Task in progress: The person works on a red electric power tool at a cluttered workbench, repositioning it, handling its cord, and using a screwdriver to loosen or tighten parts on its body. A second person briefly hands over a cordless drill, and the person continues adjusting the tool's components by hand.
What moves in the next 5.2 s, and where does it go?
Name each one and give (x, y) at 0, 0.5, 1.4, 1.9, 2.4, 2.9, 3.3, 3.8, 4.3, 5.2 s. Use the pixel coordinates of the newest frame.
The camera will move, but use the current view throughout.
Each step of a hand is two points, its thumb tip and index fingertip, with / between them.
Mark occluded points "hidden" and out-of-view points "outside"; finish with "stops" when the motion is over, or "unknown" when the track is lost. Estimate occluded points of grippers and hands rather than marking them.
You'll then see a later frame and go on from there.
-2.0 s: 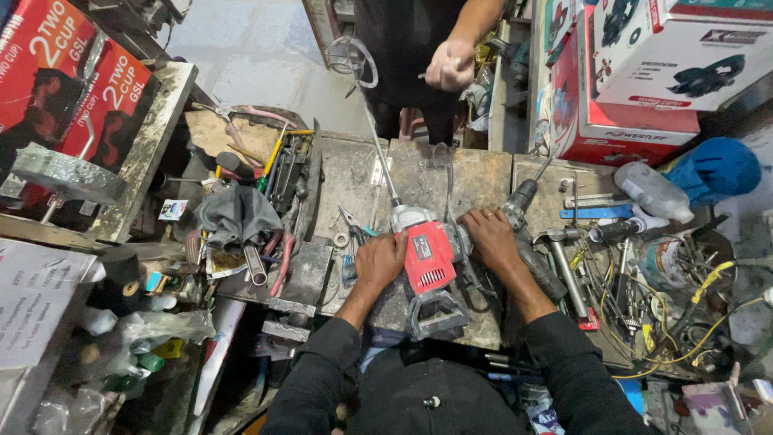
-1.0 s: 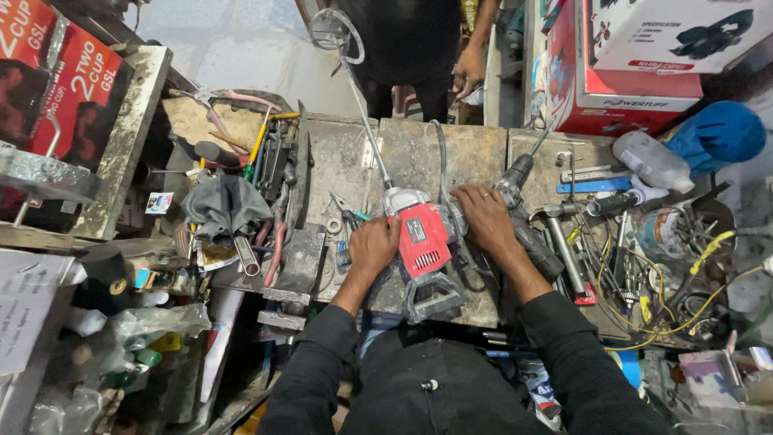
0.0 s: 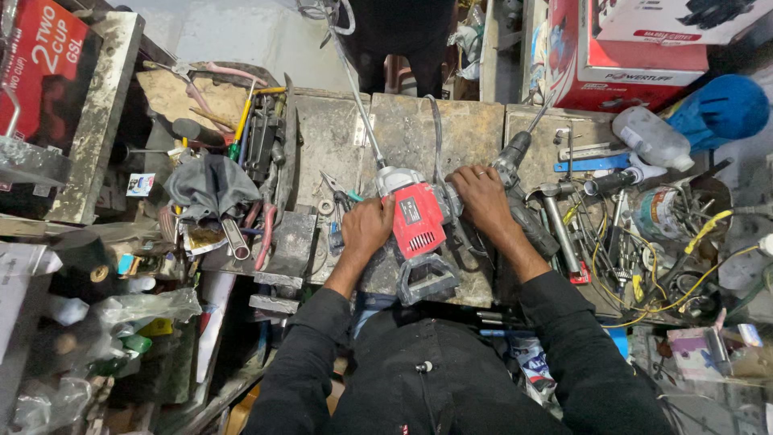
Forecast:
grey power cord: (437, 137) (437, 137) (602, 234) (598, 248) (478, 288) (687, 273) (751, 168) (541, 189) (566, 204) (580, 204)
left hand: (393, 198)/(380, 212) (392, 199)/(380, 214) (389, 197)/(376, 207) (428, 195)/(413, 184) (543, 169)/(538, 176) (554, 346)/(601, 360) (529, 293)/(556, 290) (425, 100)/(452, 101) (503, 227)/(505, 211) (511, 198)/(519, 163)
right hand: (464, 199)/(449, 179) (433, 188)/(447, 155) (689, 306)/(656, 321) (629, 298)/(617, 296) (526, 381)/(523, 375) (735, 233)/(638, 205) (756, 252)/(716, 224) (622, 277)/(618, 262) (629, 208)/(617, 171) (542, 210)/(542, 208)

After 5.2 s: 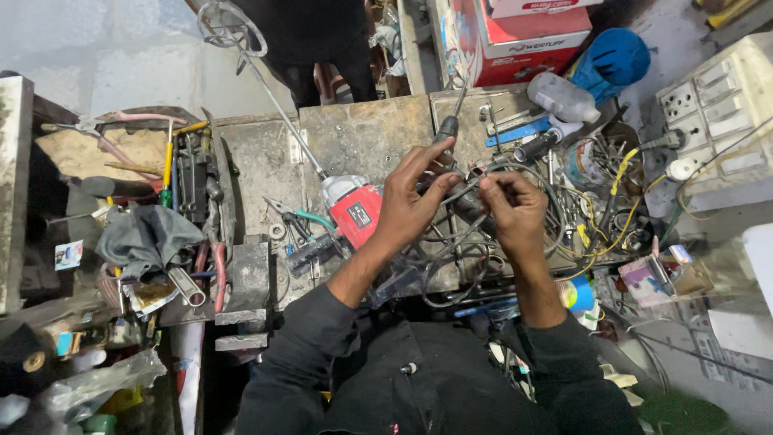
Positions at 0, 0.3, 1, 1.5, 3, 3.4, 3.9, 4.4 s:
red electric paddle mixer: (361, 216) (361, 216) (361, 216) (361, 216) (339, 211) (306, 225) (314, 215) (317, 206)
grey power cord: (513, 170) (514, 165) (520, 167) (523, 166) (475, 188) (462, 187) (479, 186) (485, 183)
left hand: (451, 180)/(450, 145) (438, 171)/(443, 168) (445, 193)/(448, 182) (440, 185)/(444, 185) (418, 173)/(409, 155) (342, 140)/(327, 119) (302, 132)/(293, 131) (297, 149)/(283, 150)
right hand: (485, 184)/(485, 182) (466, 192)/(465, 189) (451, 202)/(450, 206) (444, 209)/(443, 208) (608, 167)/(603, 172) (626, 169)/(628, 174) (675, 168)/(663, 175) (683, 155)/(674, 174)

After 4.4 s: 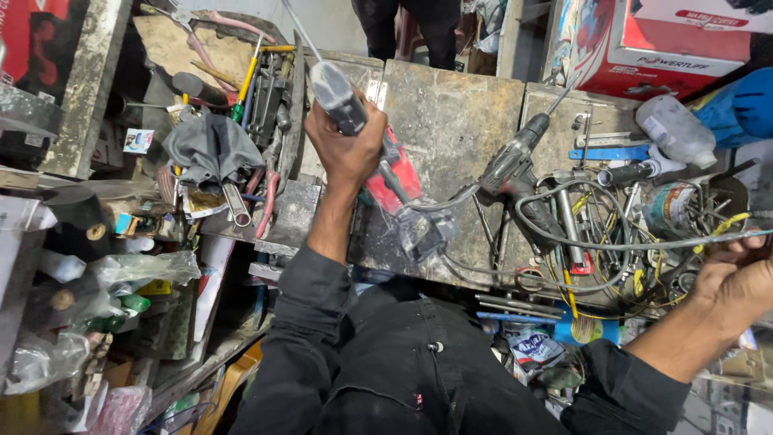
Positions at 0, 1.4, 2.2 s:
grey power cord: (541, 195) (569, 185) (569, 159)
left hand: (375, 104)/(361, 101) (369, 131)/(362, 124) (362, 134)/(353, 130)
right hand: outside/(760, 252) (766, 152)/(744, 157) outside/(760, 170)

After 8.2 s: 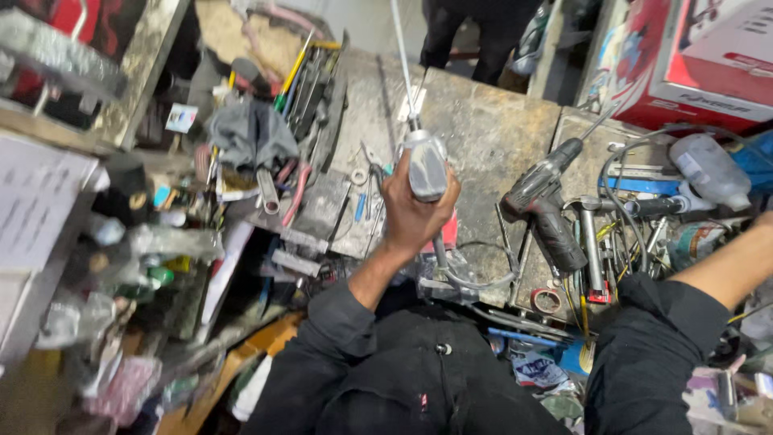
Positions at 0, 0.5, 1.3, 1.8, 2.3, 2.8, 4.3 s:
red electric paddle mixer: (435, 220) (438, 200) (434, 190) (459, 174) (443, 207) (437, 212) (426, 223)
black cordless drill with screwdriver bit: (533, 190) (533, 190) (533, 190) (533, 190) (533, 190) (533, 190) (563, 168)
left hand: (456, 159)/(437, 133) (429, 138)/(418, 138) (434, 122)/(414, 103) (524, 95)/(505, 51) (526, 146)/(518, 157) (475, 177)/(459, 166) (465, 240)/(448, 187)

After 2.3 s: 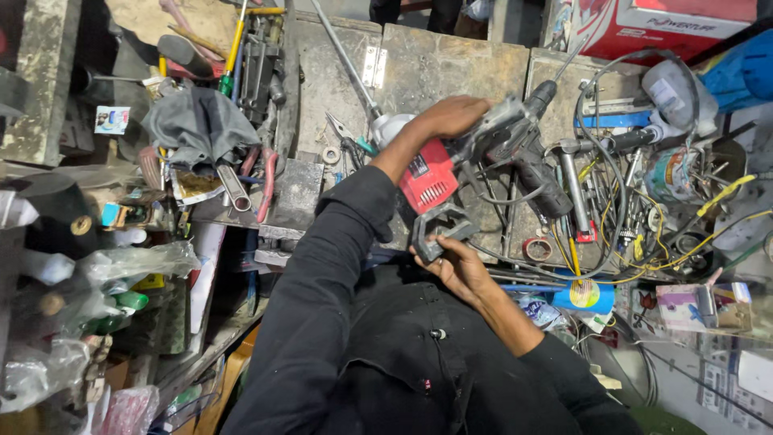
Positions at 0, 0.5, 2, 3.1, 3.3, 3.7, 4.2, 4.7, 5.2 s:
red electric paddle mixer: (423, 172) (417, 177) (408, 193) (401, 184) (402, 183) (405, 186) (404, 188) stops
black cordless drill with screwdriver bit: (519, 129) (519, 129) (544, 113) (635, 186) (633, 171) (617, 175) (610, 154) (598, 137) (605, 135)
left hand: (499, 95)/(491, 107) (451, 135)/(433, 125) (452, 202)/(426, 150) (442, 185)/(421, 138) (443, 184)/(419, 140) (446, 188)/(424, 141) (446, 188)/(424, 144) (448, 195)/(426, 148) (446, 194)/(430, 150)
right hand: (441, 237)/(429, 239) (440, 246)/(434, 269) (548, 181)/(560, 124) (608, 222)/(596, 198) (610, 211)/(598, 192) (600, 210)/(585, 198) (602, 191)/(583, 180) (593, 177)/(581, 187) (602, 177)/(593, 191)

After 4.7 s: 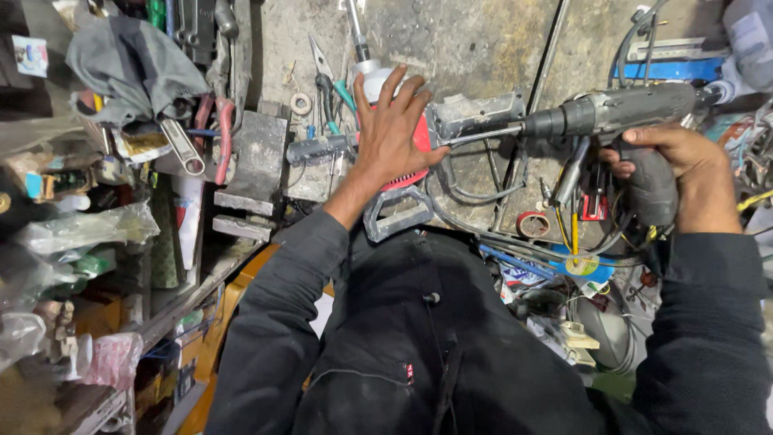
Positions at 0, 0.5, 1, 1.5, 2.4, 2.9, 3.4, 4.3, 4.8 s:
red electric paddle mixer: (396, 145) (397, 145) (390, 132) (402, 120) (407, 124) (407, 124) (401, 136) (395, 156) (395, 162)
black cordless drill with screwdriver bit: (630, 110) (639, 109) (646, 123) (710, 128) (694, 139) (679, 147) (662, 135) (627, 133) (625, 113)
left hand: (444, 154)/(424, 94) (442, 151)/(429, 97) (447, 145)/(448, 128) (461, 123)/(461, 122) (330, 36)/(333, 27) (349, 16)/(341, 4) (462, 124)/(429, 89) (454, 136)/(425, 122) (457, 142)/(427, 128)
right hand: (623, 142)/(606, 151) (633, 144)/(619, 157) (646, 153)/(623, 145) (703, 163)/(679, 141) (680, 168)/(658, 153) (669, 174)/(650, 157) (651, 161)/(635, 138) (621, 161)/(597, 143) (620, 143)/(593, 136)

